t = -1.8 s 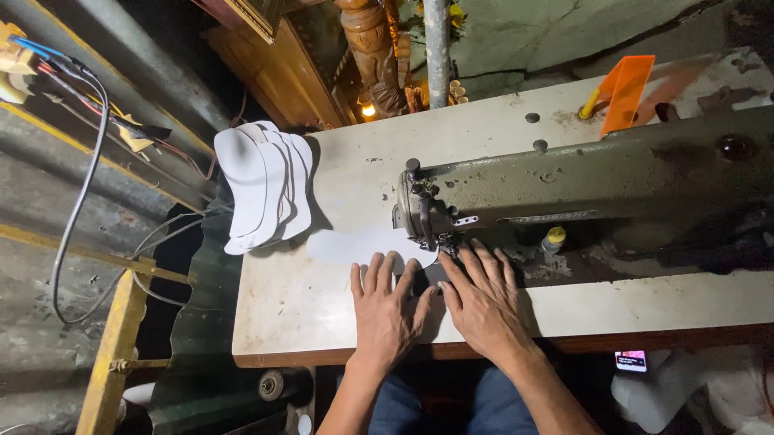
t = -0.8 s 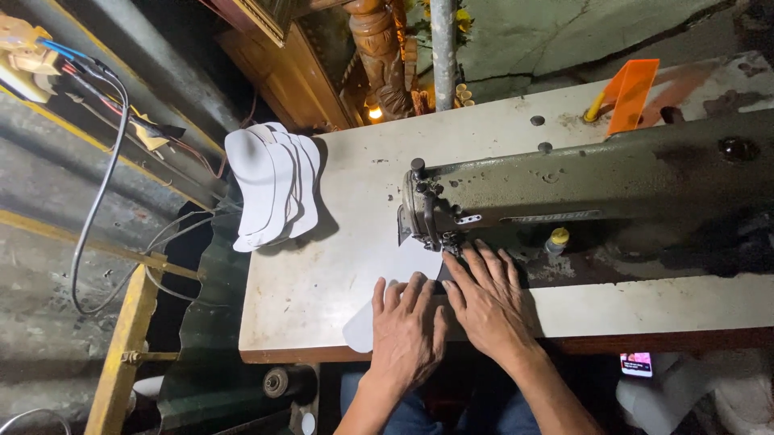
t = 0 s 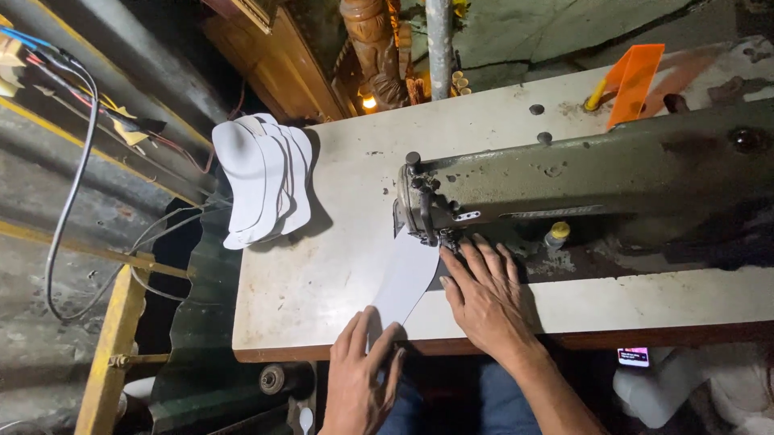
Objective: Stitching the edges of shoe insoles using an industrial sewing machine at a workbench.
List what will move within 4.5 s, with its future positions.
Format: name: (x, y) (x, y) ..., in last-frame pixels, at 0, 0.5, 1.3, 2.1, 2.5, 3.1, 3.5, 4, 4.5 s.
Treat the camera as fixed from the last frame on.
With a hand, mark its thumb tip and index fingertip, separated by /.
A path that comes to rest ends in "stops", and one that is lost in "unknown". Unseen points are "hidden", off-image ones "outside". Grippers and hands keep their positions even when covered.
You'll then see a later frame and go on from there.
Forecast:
white shoe insole: (403, 288) (411, 289) (411, 285) (412, 280) (413, 278) (414, 273) (415, 270) stops
left hand: (401, 352)/(397, 324) (404, 370)/(405, 347) (408, 360)/(400, 336) (412, 353)/(399, 326) (414, 350)/(401, 325) (412, 344)/(400, 318) (413, 342)/(402, 316) (415, 338)/(403, 312) (416, 335)/(405, 310)

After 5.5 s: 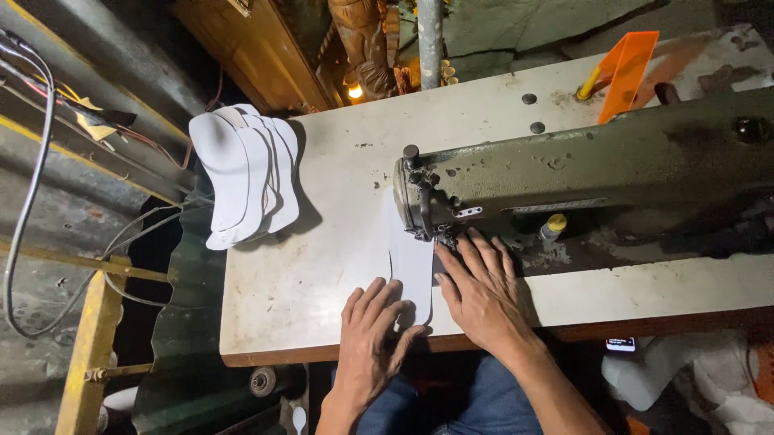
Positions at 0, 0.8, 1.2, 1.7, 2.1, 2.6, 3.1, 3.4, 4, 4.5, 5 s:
white shoe insole: (410, 256) (409, 252) (409, 248) (410, 244) (410, 242) (405, 240) (403, 236) (403, 233) (403, 227) (401, 222) (400, 219)
left hand: (423, 328)/(409, 306) (427, 324)/(412, 298) (423, 318)/(414, 294) (426, 315)/(414, 287) (426, 312)/(415, 284) (428, 309)/(412, 277) (428, 304)/(411, 273) (428, 301)/(411, 270) (427, 294)/(408, 261) (427, 290)/(406, 252) (424, 287)/(405, 236)

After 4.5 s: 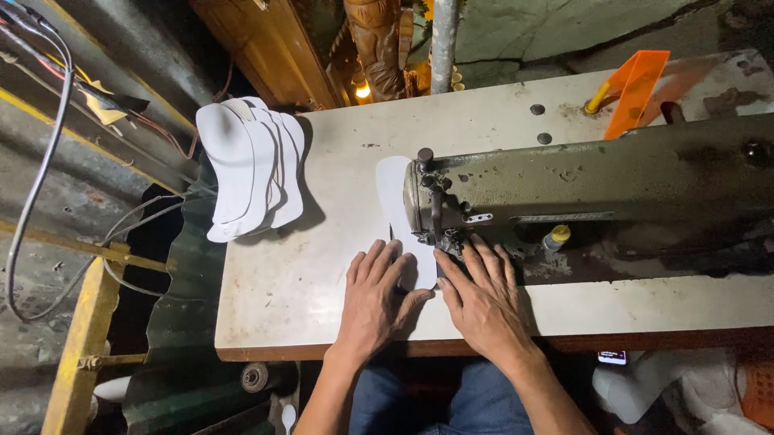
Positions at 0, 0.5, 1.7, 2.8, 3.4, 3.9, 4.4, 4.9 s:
white shoe insole: (405, 224) (404, 220) (403, 210) (400, 206) (395, 204) (386, 210) (374, 222) (370, 253)
left hand: (428, 292)/(409, 254) (425, 289)/(409, 237) (424, 275)/(409, 229) (426, 266)/(409, 219) (418, 263)/(400, 217) (418, 267)/(397, 225) (416, 273)/(393, 238) (411, 291)/(391, 261)

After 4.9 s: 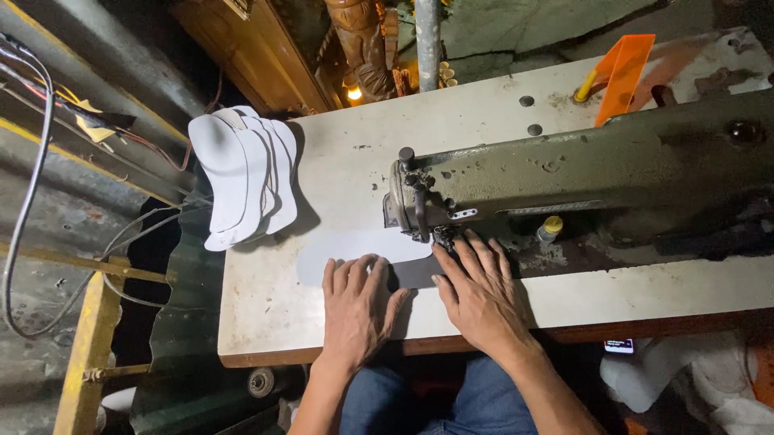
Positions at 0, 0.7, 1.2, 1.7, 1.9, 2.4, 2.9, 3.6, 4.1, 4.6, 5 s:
white shoe insole: (363, 254) (369, 278) (394, 297) (418, 297) (423, 296) (424, 289) (423, 281) (420, 274) (417, 265) (415, 259) (414, 252)
left hand: (405, 289)/(385, 260) (364, 320)/(349, 295) (393, 380)/(382, 350) (428, 371)/(420, 359) (436, 368)/(415, 337) (436, 361)/(414, 319) (432, 352)/(412, 309) (426, 340)/(410, 303) (423, 331)/(408, 297) (421, 324)/(407, 289) (419, 316)/(407, 284)
right hand: (438, 278)/(435, 247) (438, 278)/(434, 245) (437, 276)/(432, 244) (446, 278)/(432, 246) (446, 276)/(432, 245) (445, 275)/(433, 246) (447, 274)/(434, 246) stops

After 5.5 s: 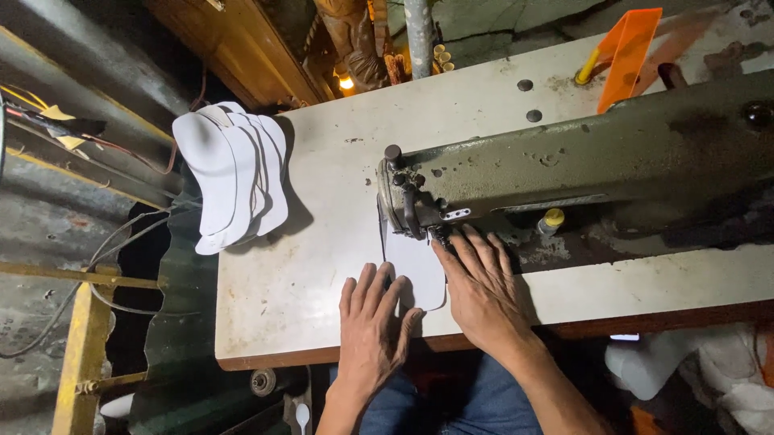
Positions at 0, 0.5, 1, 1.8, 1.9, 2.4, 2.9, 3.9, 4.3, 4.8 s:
white shoe insole: (411, 245) (411, 241) (411, 235) (413, 221) (414, 220) (411, 207) (403, 199) (364, 223) (367, 265) (399, 286)
left hand: (417, 311)/(403, 278) (413, 302)/(401, 270) (421, 294)/(398, 262) (417, 280)/(400, 251) (421, 278)/(398, 248) (424, 273)/(397, 239) (429, 264)/(400, 231) (417, 269)/(397, 246) (418, 289)/(403, 259) (431, 325)/(425, 286)

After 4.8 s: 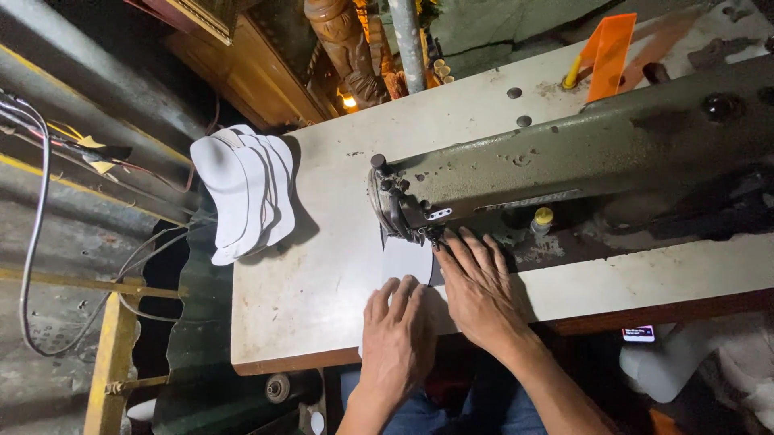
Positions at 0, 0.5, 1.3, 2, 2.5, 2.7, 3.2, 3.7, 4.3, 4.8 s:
white shoe insole: (398, 288) (404, 288) (408, 276) (410, 265) (410, 257) (410, 253) (411, 249) (411, 246) (407, 235) (398, 219)
left hand: (429, 323)/(422, 286) (397, 360)/(400, 330) (405, 349)/(406, 335) (419, 337)/(408, 304) (416, 325)/(406, 295) (417, 321)/(407, 293) (417, 310)/(407, 283) (421, 301)/(406, 271) (417, 288)/(403, 261) (423, 281)/(397, 242)

